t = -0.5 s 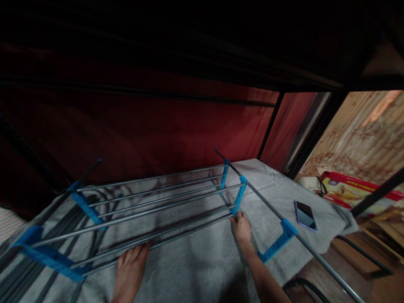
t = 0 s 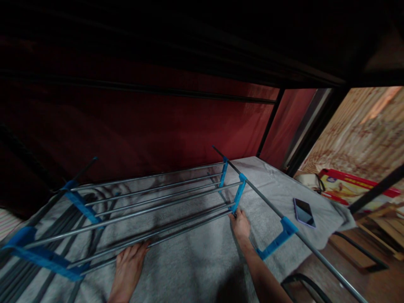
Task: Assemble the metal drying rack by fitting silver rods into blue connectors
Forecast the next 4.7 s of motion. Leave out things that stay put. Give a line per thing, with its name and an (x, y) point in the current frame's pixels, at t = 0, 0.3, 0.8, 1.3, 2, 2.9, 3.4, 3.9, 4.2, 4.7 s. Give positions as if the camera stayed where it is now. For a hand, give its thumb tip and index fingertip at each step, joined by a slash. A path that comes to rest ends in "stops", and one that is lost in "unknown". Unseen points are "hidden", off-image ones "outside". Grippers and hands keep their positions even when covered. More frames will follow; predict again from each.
metal rack with blue connectors: (168, 210) (169, 211) (169, 211) (167, 210) (167, 211) (168, 211) (167, 216) stops
left hand: (142, 251)/(150, 244) (143, 251)/(151, 244) (143, 251)/(152, 243) (161, 254)/(179, 236) (177, 205)/(196, 192) (178, 205)/(196, 192) (185, 207)/(197, 195) (185, 209)/(196, 195) (182, 207)/(189, 196) (41, 261)/(28, 258)
right hand: (232, 215)/(235, 212) (232, 215)/(235, 212) (233, 215)/(234, 213) (240, 202)/(244, 192) (238, 187)/(237, 183) (240, 185)/(239, 184) (239, 188)/(240, 189) unknown

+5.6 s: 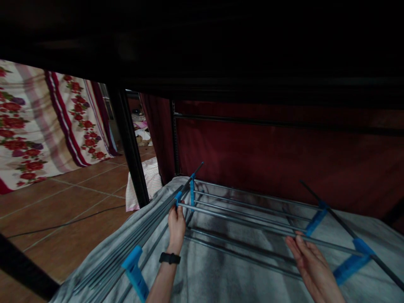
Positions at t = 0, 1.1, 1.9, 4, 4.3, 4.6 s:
metal rack with blue connectors: (245, 230) (244, 229) (244, 229) (242, 215) stops
left hand: (181, 205)/(183, 202) (180, 204)/(181, 199) (179, 204)/(182, 204) (220, 217)/(233, 214) (220, 215)/(232, 212) (220, 214)/(232, 210)
right hand: (298, 239)/(300, 243) (298, 236)/(297, 240) (299, 238)/(297, 240) (341, 264)/(344, 264) (350, 249)/(350, 242) (347, 245)/(346, 240)

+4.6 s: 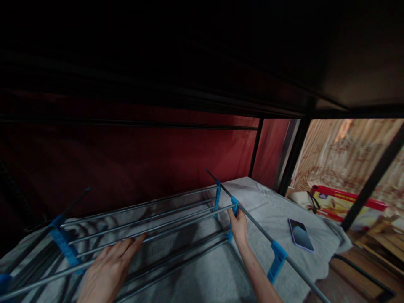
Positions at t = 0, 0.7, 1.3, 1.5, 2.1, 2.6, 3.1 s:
metal rack with blue connectors: (158, 235) (156, 235) (157, 236) (157, 236) (156, 236) (158, 240) (155, 253)
left hand: (122, 256)/(143, 237) (121, 257)/(141, 239) (123, 255)/(142, 240) (123, 255)/(141, 241) (121, 256)/(139, 241) (129, 252)/(143, 238) (67, 196)/(70, 200)

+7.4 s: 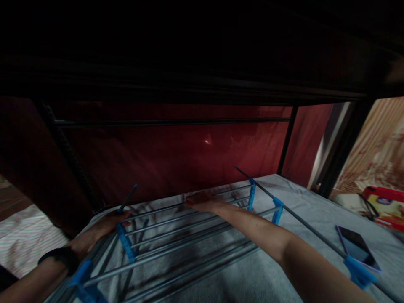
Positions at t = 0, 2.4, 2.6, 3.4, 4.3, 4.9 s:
metal rack with blue connectors: (201, 240) (201, 229) (199, 222) (200, 223) (194, 220) (194, 221)
right hand: (185, 207)/(186, 209) (258, 185)/(256, 183) (255, 183)/(254, 181) (261, 179)/(255, 179) (262, 237)/(257, 223) (259, 231)/(258, 226)

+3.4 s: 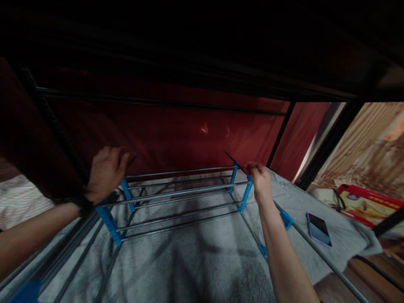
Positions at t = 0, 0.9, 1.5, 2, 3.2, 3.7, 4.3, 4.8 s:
left hand: (133, 158)/(131, 156) (197, 224)/(200, 220) (198, 221)/(201, 220) (198, 222)/(202, 220) (198, 226)/(200, 219) (181, 231)/(181, 229) (181, 230)/(182, 229) (167, 234)/(171, 225)
right hand: (246, 167)/(241, 166) (242, 218)/(239, 207) (240, 213)/(240, 209) (241, 214)/(240, 208) (240, 214)/(240, 212) unknown

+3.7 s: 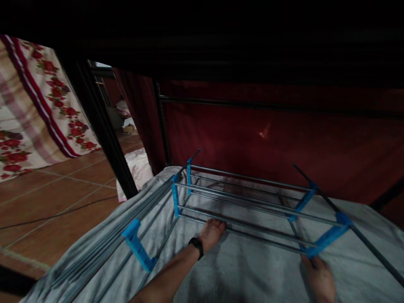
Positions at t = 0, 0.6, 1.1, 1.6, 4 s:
left hand: (224, 232)/(225, 230) (225, 232)/(225, 230) (212, 228)/(217, 221) (210, 223)/(214, 225) unknown

